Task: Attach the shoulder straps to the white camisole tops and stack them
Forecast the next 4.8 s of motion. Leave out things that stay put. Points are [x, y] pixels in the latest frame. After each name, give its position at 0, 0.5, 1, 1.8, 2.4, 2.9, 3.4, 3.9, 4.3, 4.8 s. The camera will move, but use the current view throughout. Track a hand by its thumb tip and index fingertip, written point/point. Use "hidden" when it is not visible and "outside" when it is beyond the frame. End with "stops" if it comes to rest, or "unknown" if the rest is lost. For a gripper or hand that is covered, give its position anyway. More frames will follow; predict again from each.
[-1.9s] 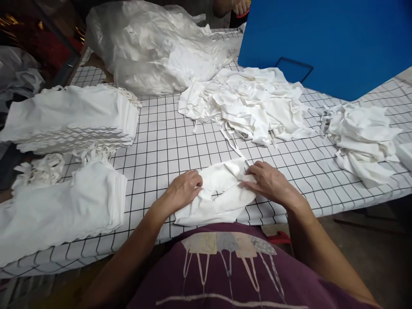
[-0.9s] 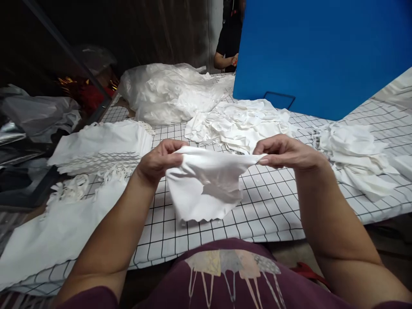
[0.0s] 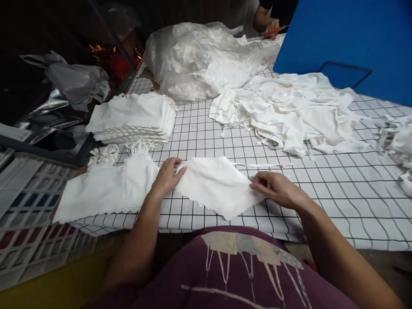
white camisole top: [218, 185] [239, 186] [248, 193] [267, 208] [271, 141] [226, 124] outside [226, 176] [226, 184] [225, 188]
left hand: [186, 167]/[182, 162] [196, 189]/[190, 190] [204, 202]/[191, 198] [241, 177]/[243, 162] [226, 175]/[228, 169] [147, 78]/[145, 86] [114, 3]/outside [179, 193]/[186, 192] [198, 196]/[208, 193] [263, 169]/[268, 164]
right hand: [252, 185]/[261, 190] [287, 195]/[292, 198] [300, 209]/[309, 216] [235, 191]/[226, 156] [346, 38]/[342, 51] [368, 43]/[375, 46] outside [283, 201]/[279, 201] [279, 215]/[269, 197] [256, 136]/[260, 140]

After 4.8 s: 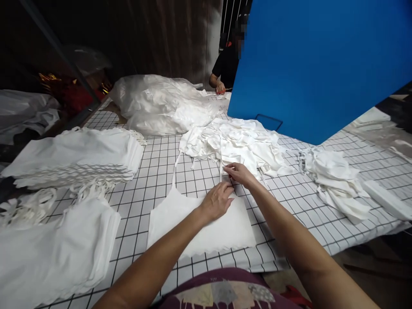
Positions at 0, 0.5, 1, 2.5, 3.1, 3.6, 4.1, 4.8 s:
left hand: [232, 199]/[235, 193] [231, 199]/[233, 190] [228, 188]/[233, 176] [230, 210]/[227, 209] [230, 216]/[231, 220] [220, 209]/[218, 206] [220, 210]/[216, 207] [219, 206]/[215, 204]
right hand: [222, 169]/[226, 171] [252, 173]/[249, 178] [249, 263]/[229, 241] [238, 200]/[225, 190] [233, 209]/[227, 199] [230, 205]/[231, 207] [222, 198]/[223, 202] [220, 202]/[220, 204]

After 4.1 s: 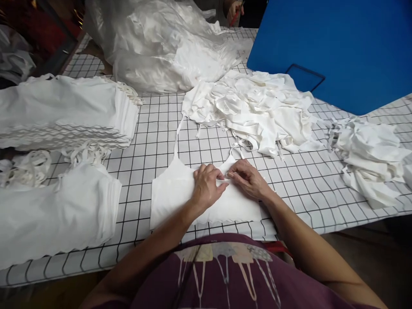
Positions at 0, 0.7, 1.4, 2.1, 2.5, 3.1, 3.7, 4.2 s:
left hand: [226, 184]/[222, 181] [225, 180]/[221, 178] [224, 181]/[221, 177] [225, 182]/[222, 177] [228, 181]/[226, 181] [229, 184]/[227, 185] [228, 183]/[226, 185] [228, 182]/[228, 161]
right hand: [230, 174]/[230, 177] [227, 177]/[226, 179] [226, 178]/[226, 180] [229, 178]/[228, 180] [231, 178]/[229, 179] [231, 179]/[231, 183] [232, 178]/[232, 180] [224, 125]/[226, 126]

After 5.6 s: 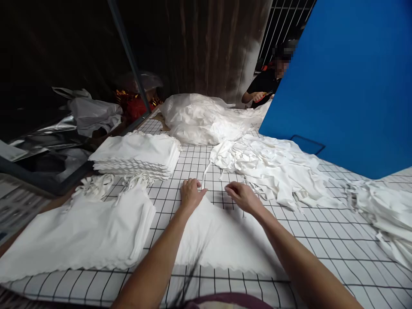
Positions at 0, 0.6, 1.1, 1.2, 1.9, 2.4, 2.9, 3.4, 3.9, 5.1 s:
left hand: [205, 187]/[200, 187] [205, 192]/[198, 189] [204, 191]/[198, 190] [203, 191]/[198, 190] [201, 191]/[198, 191] [203, 190]/[198, 190] [201, 181]/[196, 189] [208, 204]/[203, 208] [209, 208]/[204, 198] [212, 216]/[208, 214]
right hand: [226, 186]/[227, 192] [203, 175]/[202, 175] [212, 230]/[208, 225] [208, 200]/[213, 205] [204, 198]/[208, 198] [230, 253]/[232, 266] [220, 204]/[222, 209] [216, 198]/[218, 201] [216, 205]/[217, 208] [215, 209]/[222, 211]

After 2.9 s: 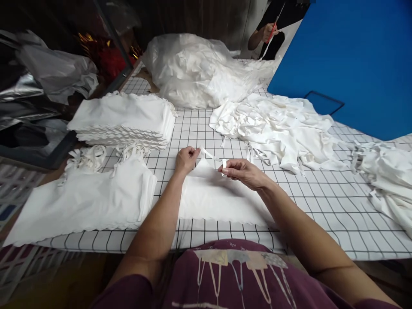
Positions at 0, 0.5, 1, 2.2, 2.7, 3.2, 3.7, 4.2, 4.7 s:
white camisole top: [227, 197] [227, 198] [227, 198] [228, 198] [228, 198] [228, 200] [226, 199] [236, 202] [236, 202]
white camisole top: hidden hidden hidden hidden hidden hidden hidden [291, 150] [374, 178]
left hand: [200, 149]/[195, 157] [209, 171]/[204, 175] [210, 176]/[204, 166] [213, 182]/[209, 181] [213, 181]/[209, 183] [213, 181]/[208, 181] [213, 183]/[211, 169] [217, 187]/[218, 169] [302, 169]/[296, 158]
right hand: [222, 171]/[224, 175] [217, 165]/[219, 169] [217, 172]/[219, 175] [216, 176]/[223, 178] [216, 179]/[222, 181] unknown

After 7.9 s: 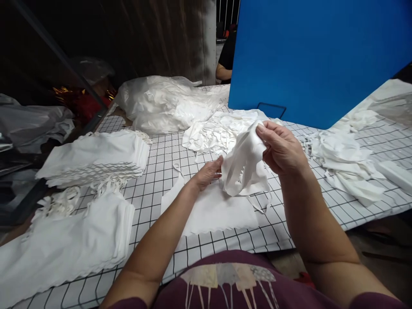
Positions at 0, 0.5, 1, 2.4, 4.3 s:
white camisole top: [245, 165] [239, 176] [216, 188] [221, 197] [173, 171]
left hand: [223, 156]/[229, 165] [233, 149]/[236, 146] [184, 168]/[188, 171] [201, 173]/[193, 163] unknown
right hand: [259, 125]/[258, 138] [251, 166]/[250, 165] [226, 209]/[225, 211] [220, 159]/[225, 166] [219, 174]/[221, 176]

